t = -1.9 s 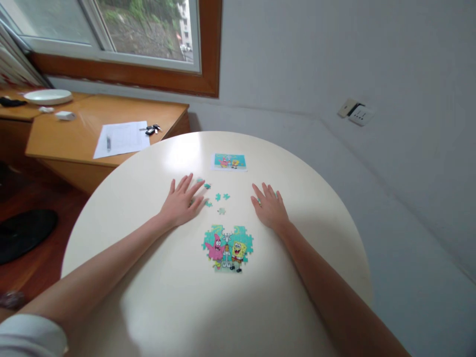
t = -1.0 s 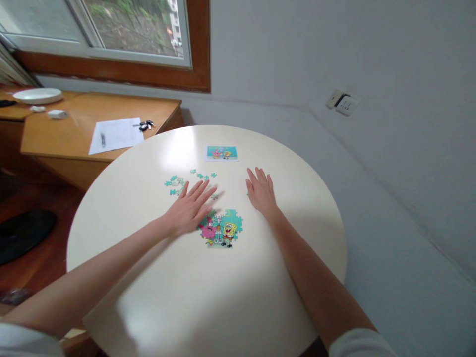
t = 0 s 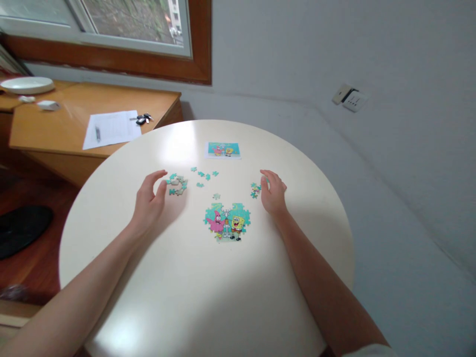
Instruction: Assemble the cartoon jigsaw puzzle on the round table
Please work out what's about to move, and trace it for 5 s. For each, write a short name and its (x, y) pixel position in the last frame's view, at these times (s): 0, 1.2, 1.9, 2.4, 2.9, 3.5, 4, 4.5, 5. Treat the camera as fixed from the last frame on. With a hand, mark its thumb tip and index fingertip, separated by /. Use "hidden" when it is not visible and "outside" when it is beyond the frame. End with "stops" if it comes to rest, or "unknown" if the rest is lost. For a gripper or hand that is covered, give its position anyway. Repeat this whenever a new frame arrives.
yellow-green jigsaw piece: hidden hidden (256, 189) (257, 191) (256, 192) (252, 191) (243, 193) (220, 211) (219, 216)
left hand: (166, 179)/(168, 172) (185, 199)/(189, 196) (193, 184)/(195, 182) (194, 184)/(196, 184) (192, 190)/(197, 195) (191, 190)/(196, 194) (191, 188)/(195, 190) (220, 211)/(219, 214) (221, 214)/(217, 222)
right hand: (264, 178)/(258, 172) (259, 183)/(252, 179) (264, 191)/(259, 191) (259, 193)/(257, 194) (259, 194)/(259, 194) (256, 194)/(253, 193) (244, 196)/(237, 194) (221, 212)/(222, 211) (248, 207)/(247, 209)

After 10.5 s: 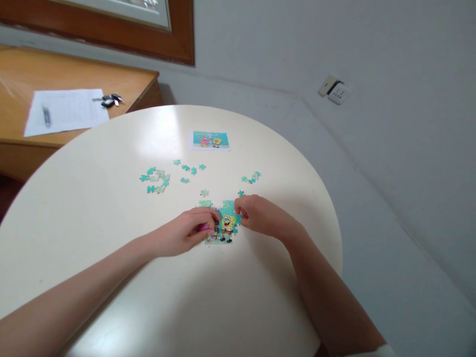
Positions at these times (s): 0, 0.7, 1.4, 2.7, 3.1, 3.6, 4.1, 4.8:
yellow-green jigsaw piece: (213, 233) (218, 249) (219, 248) (219, 249) (218, 249) (218, 249) (218, 248) (220, 224)
turquoise jigsaw piece: (238, 212) (231, 214) (230, 203) (229, 214) (228, 213) (227, 213) (228, 213) (233, 210)
left hand: (214, 229)/(207, 238) (220, 245)/(220, 253) (218, 245)/(218, 255) (218, 248)/(218, 256) (218, 248)/(218, 256) (218, 247)/(218, 255) (218, 247)/(217, 256) (216, 232)/(213, 240)
right hand: (248, 216)/(239, 220) (235, 218)/(230, 222) (228, 205)/(229, 207) (230, 213)/(228, 217) (229, 212)/(226, 216) (229, 211)/(226, 216) (230, 211)/(227, 216) (233, 204)/(235, 206)

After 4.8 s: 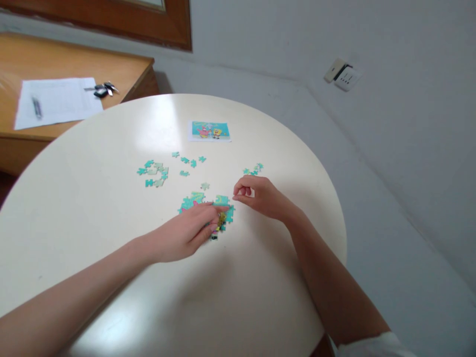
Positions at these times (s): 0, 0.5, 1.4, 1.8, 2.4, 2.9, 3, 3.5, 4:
yellow-green jigsaw piece: (222, 218) (204, 201) (192, 195) (195, 198) (195, 211) (198, 228) stops
left hand: (217, 226)/(215, 234) (203, 197)/(197, 206) (191, 198)/(187, 202) (195, 198)/(190, 204) (197, 207)/(191, 216) (205, 230)/(193, 237) (205, 230)/(193, 237) (202, 231)/(191, 241) (195, 232)/(188, 243)
right hand: (235, 197)/(236, 199) (241, 205)/(230, 214) (237, 208)/(233, 206) (239, 201)/(237, 199) stops

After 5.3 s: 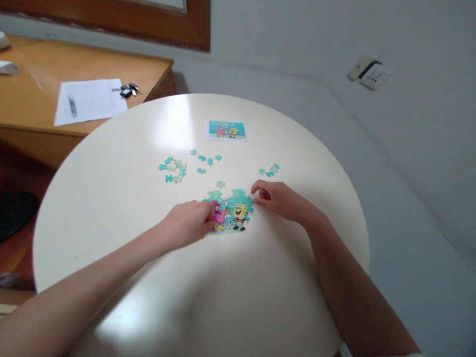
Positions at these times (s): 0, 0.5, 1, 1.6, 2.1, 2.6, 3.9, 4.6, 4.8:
left hand: (214, 222)/(207, 227) (217, 217)/(200, 218) (219, 232)/(201, 220) (215, 228)/(201, 221) (211, 227)/(199, 221) (209, 224)/(199, 222) (158, 154)/(158, 158) (167, 164)/(163, 168) (178, 173)/(172, 175)
right hand: (255, 200)/(253, 199) (255, 199)/(253, 198) (255, 200)/(253, 198) (273, 176)/(268, 177) (273, 178)/(265, 178) (287, 174)/(277, 166) (277, 176)/(271, 167) stops

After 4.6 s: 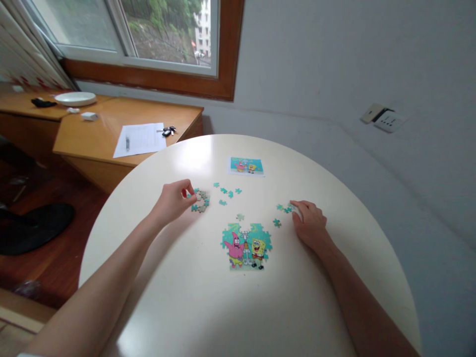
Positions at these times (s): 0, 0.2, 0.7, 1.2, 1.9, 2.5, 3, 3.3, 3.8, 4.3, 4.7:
pale green jigsaw piece: (201, 208) (201, 208) (201, 208) (201, 206) (225, 219) (242, 236) (249, 244) (266, 254) (268, 262) stops
left hand: (196, 195)/(192, 198) (203, 203)/(198, 204) (200, 209)/(200, 207) (199, 209)/(200, 207) (223, 218)/(220, 220) (240, 240)/(236, 242) (244, 242)/(235, 243) (240, 260)/(225, 248) (237, 270)/(222, 252) stops
right hand: (295, 211)/(289, 202) (295, 211)/(290, 203) (295, 212)/(290, 203) (295, 211)/(290, 203) (293, 208)/(287, 203) (249, 242)/(242, 243) (255, 251)/(247, 249) (266, 261)/(269, 257) (265, 266)/(270, 264) (267, 265)/(271, 265) (269, 265)/(271, 263)

